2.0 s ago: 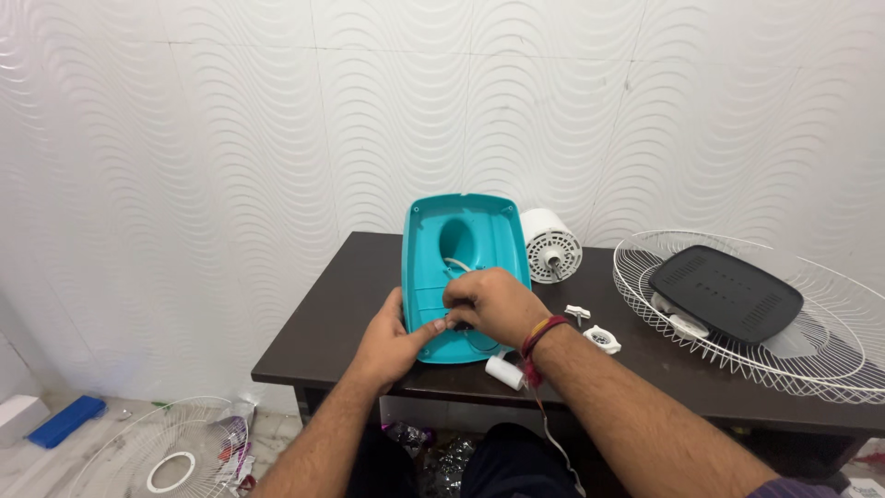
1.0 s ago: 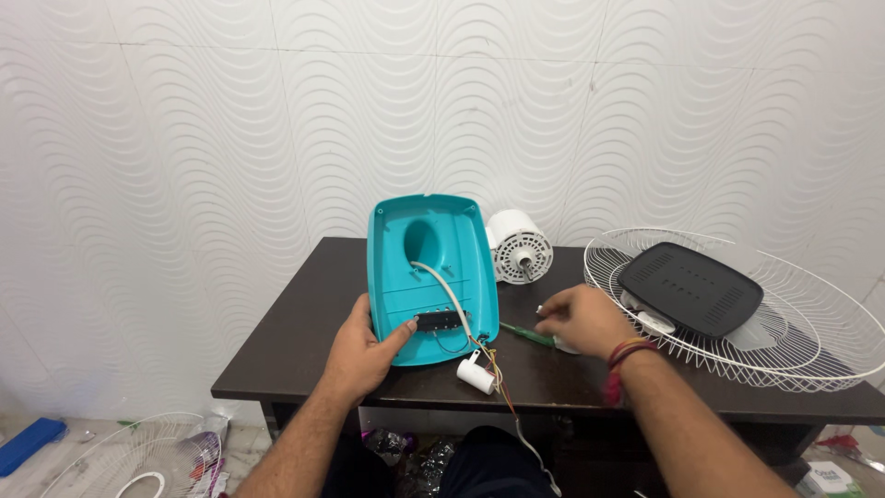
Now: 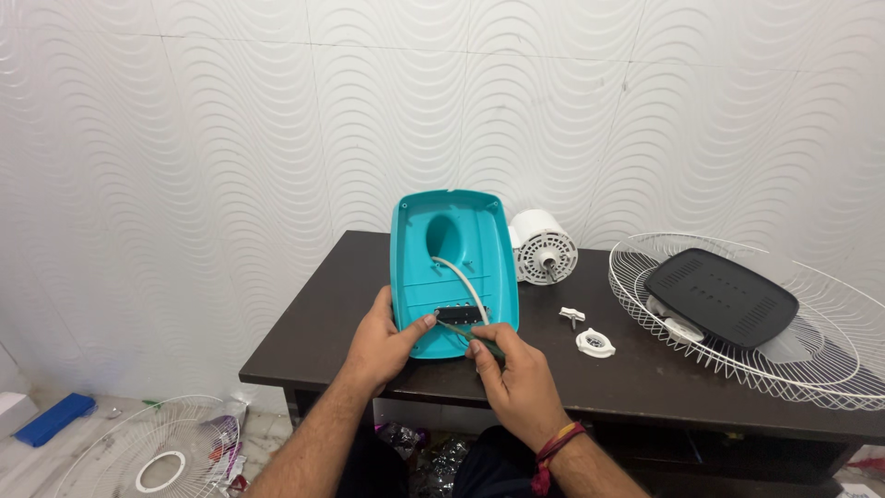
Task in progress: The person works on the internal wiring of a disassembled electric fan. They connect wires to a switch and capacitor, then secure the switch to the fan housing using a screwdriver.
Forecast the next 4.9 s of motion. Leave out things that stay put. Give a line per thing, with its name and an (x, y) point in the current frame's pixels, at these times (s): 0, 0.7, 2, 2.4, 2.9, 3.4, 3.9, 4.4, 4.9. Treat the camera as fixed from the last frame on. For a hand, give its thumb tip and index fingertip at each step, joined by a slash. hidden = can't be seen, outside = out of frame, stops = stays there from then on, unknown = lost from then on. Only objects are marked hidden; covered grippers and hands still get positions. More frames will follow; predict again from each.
green-handled screwdriver: (478, 340) (477, 341) (469, 337) (456, 334) (457, 330) (459, 321) (448, 323) stops
right hand: (475, 347)/(473, 337) (471, 348)/(472, 336) (465, 347)/(462, 329) (460, 350)/(454, 334) (464, 342)/(459, 327) (461, 329)/(456, 314) (458, 342)/(471, 329) (452, 328)/(475, 333) (449, 323)/(467, 321)

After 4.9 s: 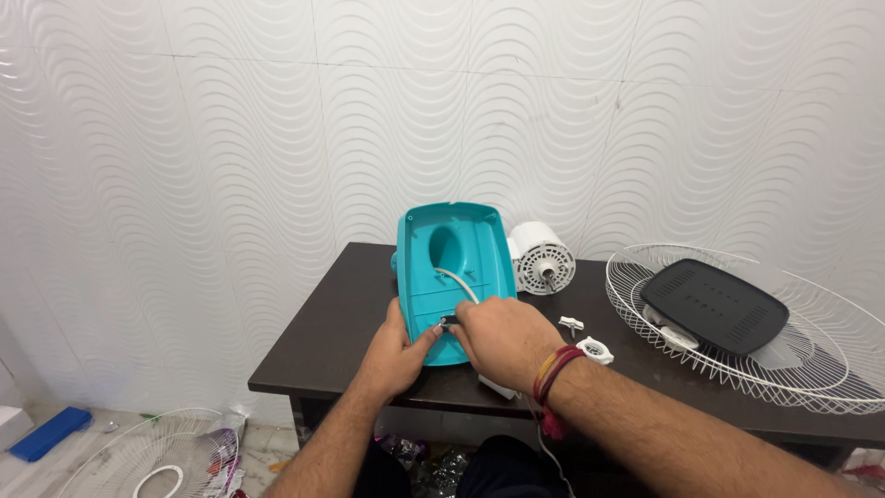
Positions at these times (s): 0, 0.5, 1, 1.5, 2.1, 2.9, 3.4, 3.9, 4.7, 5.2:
right hand: (454, 330)/(471, 329) (453, 333)/(468, 332) (456, 335)/(467, 328) (474, 340)/(468, 325) (465, 338)/(459, 325) (463, 336)/(468, 334) (468, 339)/(464, 326) (461, 331)/(471, 320) (464, 339)/(462, 325) (463, 341)/(467, 342)

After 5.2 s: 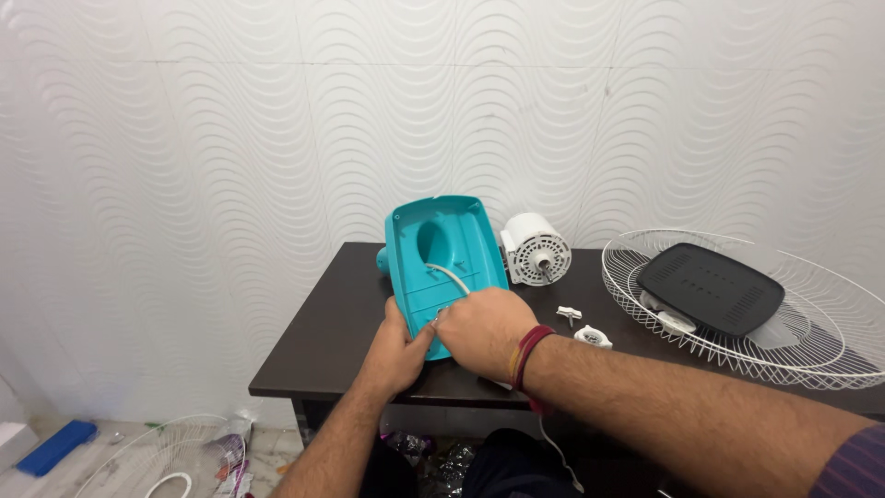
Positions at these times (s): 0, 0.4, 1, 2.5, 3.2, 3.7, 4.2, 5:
right hand: (461, 336)/(465, 337) (463, 330)/(467, 313) (458, 329)/(470, 335) (464, 338)/(465, 335) (456, 342)/(457, 335) (455, 327)/(464, 322) (465, 340)/(470, 336) (463, 335)/(460, 331)

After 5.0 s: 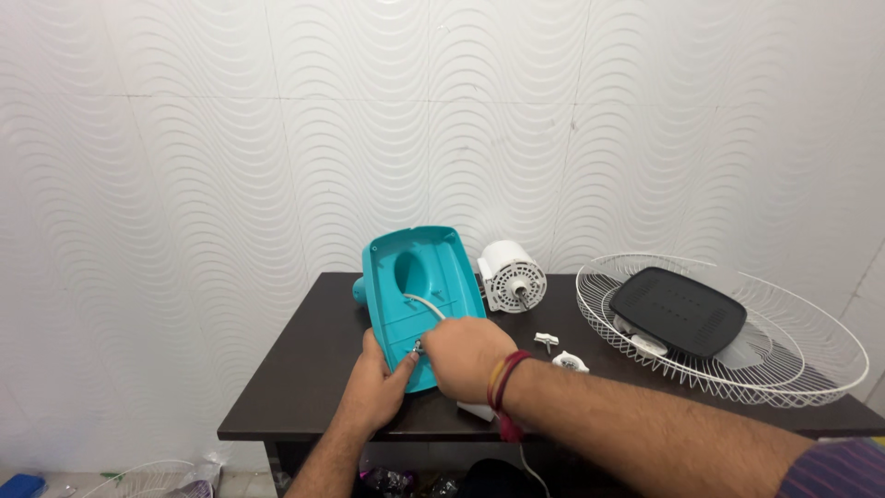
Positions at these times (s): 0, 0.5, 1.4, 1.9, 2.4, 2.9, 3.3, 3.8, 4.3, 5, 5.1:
teal plastic fan base: (423, 306) (426, 305) (431, 294) (426, 293) (451, 308) (446, 309) (440, 314) (440, 315) (441, 320) stops
green-handled screwdriver: (424, 349) (424, 348) (489, 350) (493, 358) (495, 364) (487, 355) (518, 362) (506, 365) (492, 368) (511, 346) (517, 347)
white cylindrical capacitor with wires: (476, 411) (476, 411) (476, 411) (469, 399) (469, 389) (459, 393) (459, 393) (454, 394) (474, 382) (467, 391) (467, 391)
left hand: (412, 354)/(390, 331) (415, 353)/(390, 325) (411, 353)/(386, 310) (409, 350)/(396, 329) (427, 362)/(407, 329) (400, 343)/(396, 330) (388, 346)/(388, 322) (406, 353)/(394, 326) (398, 351)/(396, 326) (405, 370)/(396, 329) (404, 368)/(393, 325)
right hand: (445, 362)/(442, 358) (432, 351)/(444, 355) (487, 350)/(486, 355) (473, 400)/(471, 367) (472, 383)/(476, 366) (483, 356)/(481, 361) (506, 360)/(509, 356) (468, 396)/(479, 372) (469, 397)/(478, 374) (499, 343)/(491, 347) (510, 345)/(505, 340)

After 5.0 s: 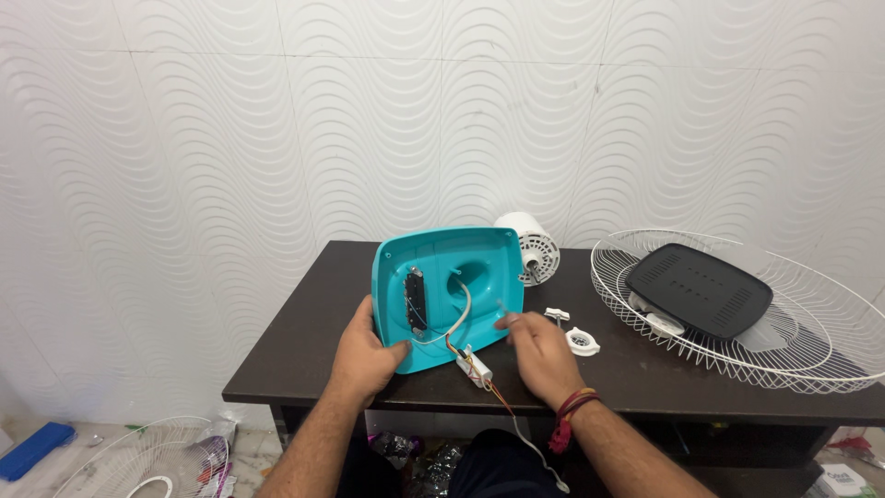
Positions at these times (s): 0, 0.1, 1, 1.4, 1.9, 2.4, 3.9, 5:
green-handled screwdriver: (519, 324) (525, 325) (547, 328) (534, 335) (540, 349) stops
left hand: (409, 345)/(401, 303) (408, 343)/(397, 299) (390, 332)/(386, 299) (395, 328)/(391, 302) (392, 340)/(387, 302) (389, 339)/(388, 303) (397, 333)/(396, 311) (407, 334)/(399, 310)
right hand: (507, 320)/(498, 324) (517, 323)/(513, 317) (539, 339)/(532, 325) (539, 332)/(532, 317) (591, 332)/(587, 327) (588, 336)/(586, 336) (427, 337)/(425, 324) (420, 340)/(423, 320)

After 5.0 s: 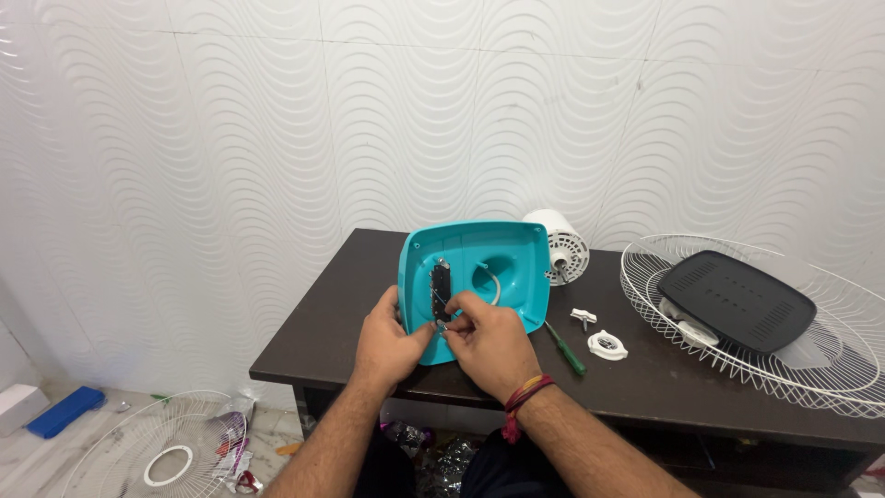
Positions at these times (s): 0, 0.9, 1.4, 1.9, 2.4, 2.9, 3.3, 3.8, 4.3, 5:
small metal screw: (441, 325) (439, 324) (460, 319) (449, 334) (443, 332) stops
right hand: (445, 333)/(449, 313) (447, 334)/(445, 324) (470, 321)/(462, 310) (454, 338)/(455, 332) (447, 335)/(452, 331) (444, 327)/(451, 328) (445, 330)/(452, 331) (447, 327)/(455, 329) (448, 329)/(451, 328) (449, 326)/(452, 322)

